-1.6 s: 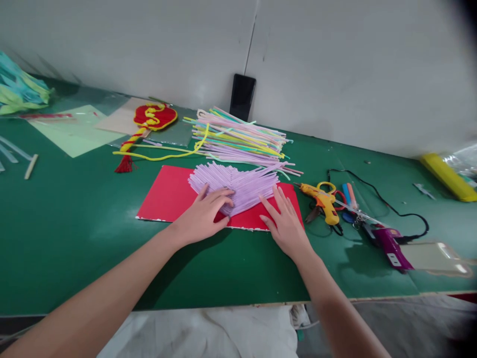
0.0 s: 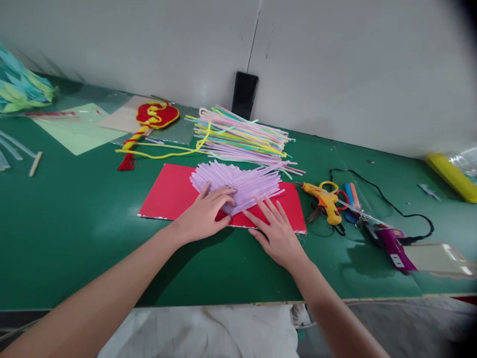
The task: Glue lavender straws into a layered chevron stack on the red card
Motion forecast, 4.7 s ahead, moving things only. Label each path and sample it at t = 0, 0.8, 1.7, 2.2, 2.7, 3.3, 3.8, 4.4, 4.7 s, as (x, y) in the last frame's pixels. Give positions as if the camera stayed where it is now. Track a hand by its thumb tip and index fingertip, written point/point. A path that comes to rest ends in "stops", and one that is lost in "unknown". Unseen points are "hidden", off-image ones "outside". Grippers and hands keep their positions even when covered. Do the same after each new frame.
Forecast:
left hand: (227, 216)/(233, 209) (227, 216)/(233, 209) (227, 216)/(233, 209) (233, 212)/(235, 206) (255, 203)/(255, 202) (252, 203)/(254, 200) (249, 200)/(253, 197) (249, 193)/(252, 192) (249, 193)/(253, 193)
right hand: (252, 230)/(244, 212) (254, 229)/(248, 208) (267, 220)/(264, 199) (269, 219)/(268, 196) (269, 219)/(268, 196) (268, 219)/(267, 196) (269, 218)/(265, 198) (264, 219)/(261, 198) (269, 215)/(266, 195)

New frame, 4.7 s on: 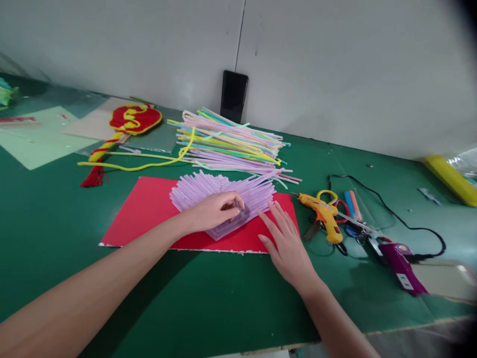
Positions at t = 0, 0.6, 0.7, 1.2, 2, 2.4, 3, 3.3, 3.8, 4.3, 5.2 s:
left hand: (238, 211)/(242, 212) (237, 212)/(241, 212) (237, 213)/(241, 212) (241, 223)/(248, 217) (238, 227)/(248, 215) (237, 226)/(247, 215) (238, 229)/(243, 220) (237, 227)/(244, 220) (236, 226)/(244, 220) (237, 227)/(244, 219) (237, 206)/(247, 207)

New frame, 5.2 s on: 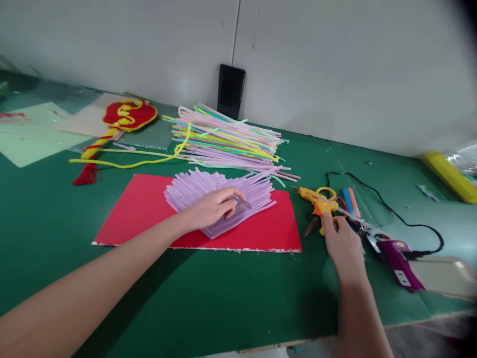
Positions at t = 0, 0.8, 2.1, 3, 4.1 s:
yellow hot glue gun: (322, 203) (340, 196) (300, 206) (296, 207) (295, 207)
left hand: (233, 203)/(244, 205) (233, 205)/(242, 208) (242, 216)/(253, 211) stops
right hand: (325, 214)/(323, 226) (343, 215)/(334, 218) (298, 224)/(311, 211) (297, 224)/(307, 210) (299, 225)/(302, 210)

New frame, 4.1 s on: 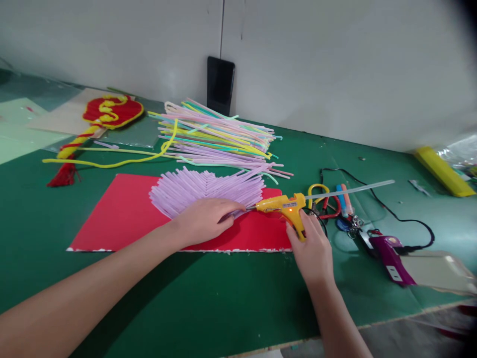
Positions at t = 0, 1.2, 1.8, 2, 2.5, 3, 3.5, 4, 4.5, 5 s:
yellow hot glue gun: (287, 206) (292, 205) (297, 205) (312, 202) (317, 204) stops
right hand: (291, 224)/(295, 208) (295, 224)/(299, 208) (299, 222)/(305, 209) (302, 217)/(316, 209) (315, 214)/(332, 208) (265, 200)/(264, 198) (263, 202)/(259, 201) (264, 200)/(261, 201) (259, 199)/(255, 201) (262, 203)/(254, 201)

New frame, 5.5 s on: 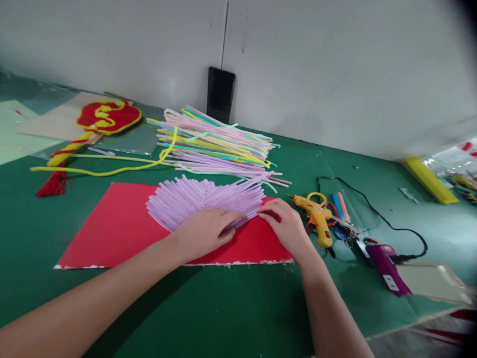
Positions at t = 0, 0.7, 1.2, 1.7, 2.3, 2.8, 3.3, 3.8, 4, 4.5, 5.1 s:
left hand: (232, 229)/(244, 218) (232, 229)/(243, 221) (232, 229)/(243, 221) (232, 230)/(243, 221) (232, 230)/(243, 219) (242, 228)/(252, 215) stops

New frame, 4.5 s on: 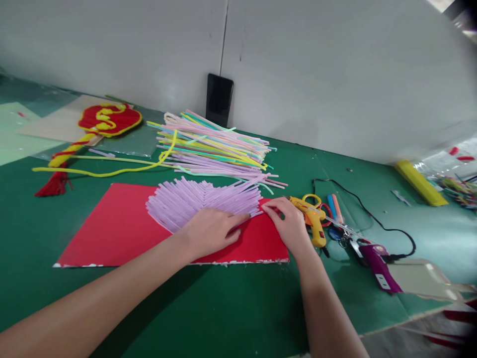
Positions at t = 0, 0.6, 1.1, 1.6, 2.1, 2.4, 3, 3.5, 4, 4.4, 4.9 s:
right hand: (265, 209)/(261, 210) (261, 211)/(261, 213) (260, 214)/(259, 211) (261, 210)/(264, 211) (261, 205)/(263, 206) (260, 206)/(261, 200) (260, 205)/(260, 201) (258, 206)/(258, 207) (257, 209)/(254, 207) stops

